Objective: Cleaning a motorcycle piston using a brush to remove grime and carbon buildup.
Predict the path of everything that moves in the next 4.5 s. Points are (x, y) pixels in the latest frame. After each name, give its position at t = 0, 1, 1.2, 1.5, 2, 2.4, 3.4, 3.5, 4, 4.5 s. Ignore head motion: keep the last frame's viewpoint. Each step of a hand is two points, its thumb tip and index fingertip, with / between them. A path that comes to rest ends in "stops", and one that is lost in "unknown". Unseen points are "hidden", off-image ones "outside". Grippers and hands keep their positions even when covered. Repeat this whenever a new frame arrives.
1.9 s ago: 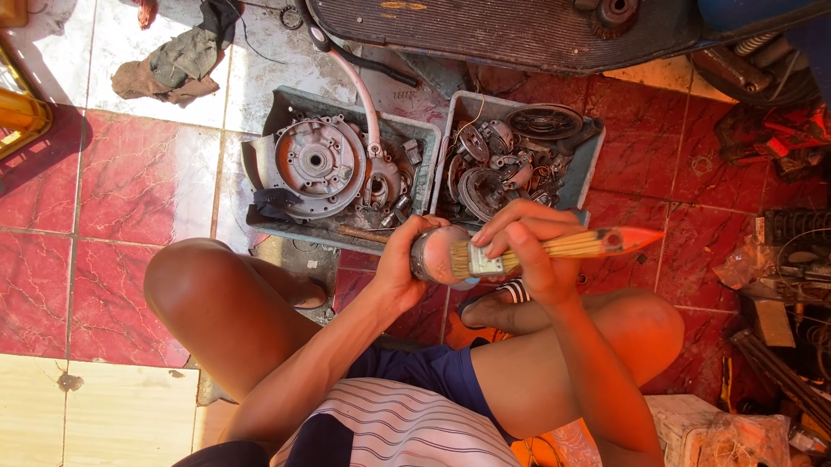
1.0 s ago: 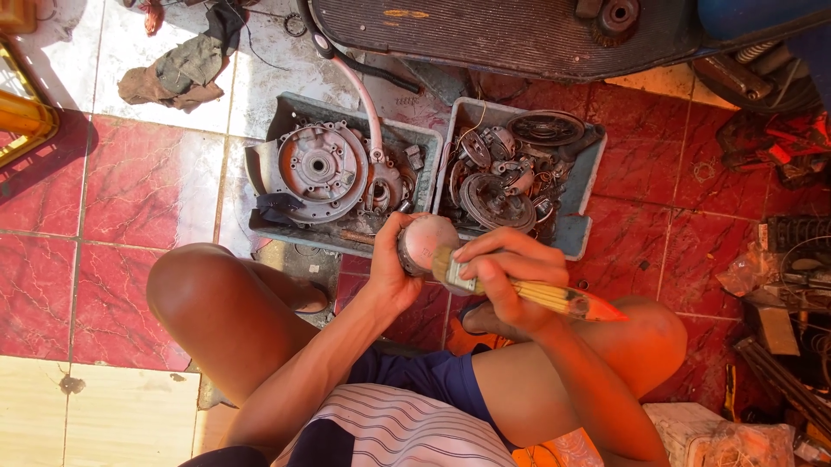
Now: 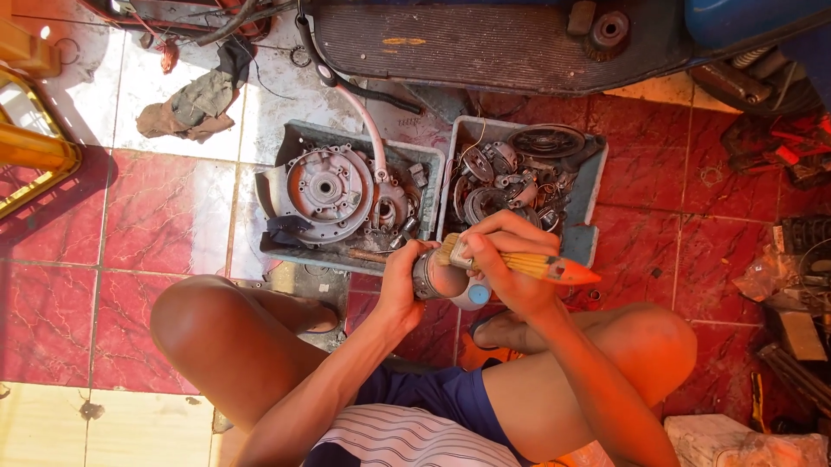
paintbrush with yellow, orange-tipped handle: (519, 262) (539, 259) (534, 271) (544, 266) (541, 251) (533, 267) (534, 264) (526, 275) (536, 267) (542, 264)
grimy metal piston: (440, 274) (435, 272) (430, 270) (429, 269) (449, 291) (446, 283) (450, 285) (444, 283) stops
right hand: (476, 234)/(470, 258) (496, 227)/(480, 263) (487, 238)/(478, 274) (498, 237)/(485, 274) (505, 227)/(486, 264) (484, 246)/(474, 279) (489, 239)/(480, 266) (473, 260)/(470, 288) (492, 241)/(482, 271) (490, 241)/(483, 276)

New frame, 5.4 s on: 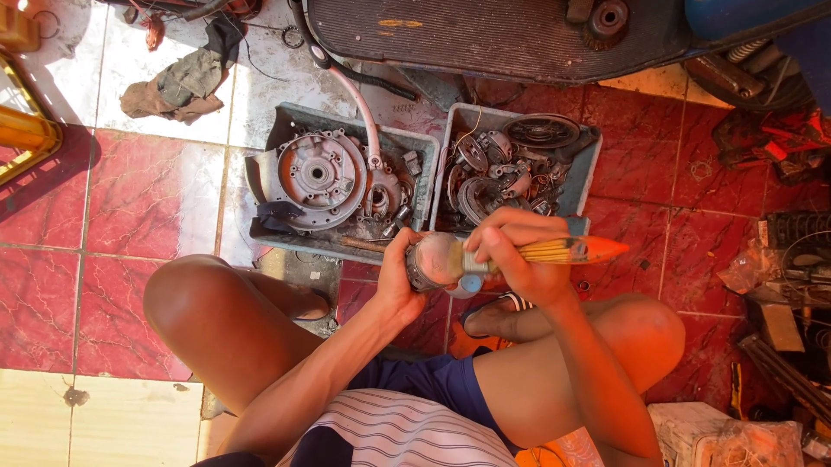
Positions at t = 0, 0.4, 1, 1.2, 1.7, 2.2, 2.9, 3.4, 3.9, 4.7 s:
paintbrush with yellow, orange-tipped handle: (538, 253) (538, 255) (549, 249) (550, 238) (540, 252) (539, 247) (530, 259) (527, 269) (523, 275) (528, 261)
left hand: (422, 239)/(435, 239) (421, 243)/(432, 242) (417, 242)/(427, 242) (423, 243)/(432, 243) (431, 245)/(443, 245) stops
right hand: (481, 228)/(481, 264) (489, 225)/(482, 257) (506, 222)/(490, 258) (508, 208)/(494, 246) (490, 222)/(487, 261) (490, 217)/(485, 258) (479, 240)/(479, 284) (473, 238)/(477, 279) (471, 240)/(471, 279) (479, 229)/(477, 270)

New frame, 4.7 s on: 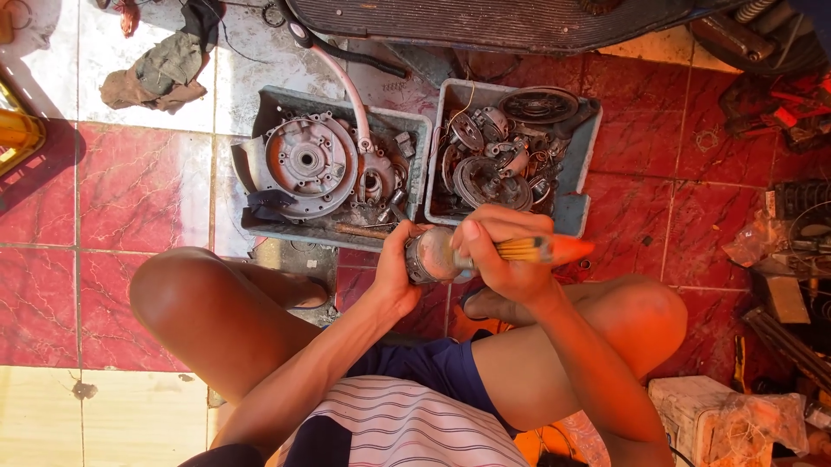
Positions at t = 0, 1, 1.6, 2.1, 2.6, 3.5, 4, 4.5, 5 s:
paintbrush with yellow, orange-tipped handle: (517, 249) (516, 237) (536, 247) (510, 258) (521, 243) (521, 242) (517, 234) (515, 234) (526, 232)
right hand: (464, 217)/(465, 260) (478, 199)/(473, 248) (483, 212)/(477, 259) (448, 230)/(462, 271) (467, 212)/(469, 252) (467, 218)/(467, 255) (465, 221)/(469, 266) (469, 217)/(461, 251) (476, 213)/(469, 248)

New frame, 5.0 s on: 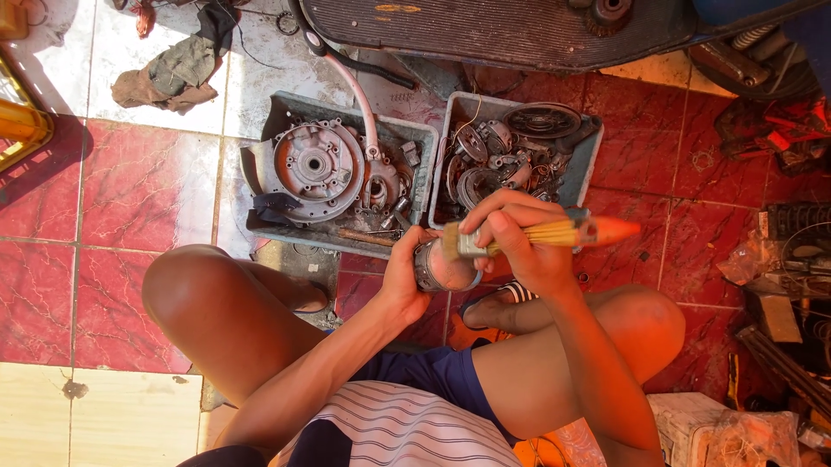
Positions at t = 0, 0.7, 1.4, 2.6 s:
paintbrush with yellow, orange-tipped handle: (539, 235) (525, 255) (531, 251) (491, 272)
grimy metal piston: (444, 265) (441, 258) (428, 238) (432, 228)
left hand: (431, 238)/(442, 237) (432, 226)/(441, 226) (413, 214)/(424, 213) (417, 200)/(426, 209)
right hand: (491, 215)/(482, 250) (469, 238)/(478, 274) (483, 227)/(480, 263) (462, 248)/(455, 224)

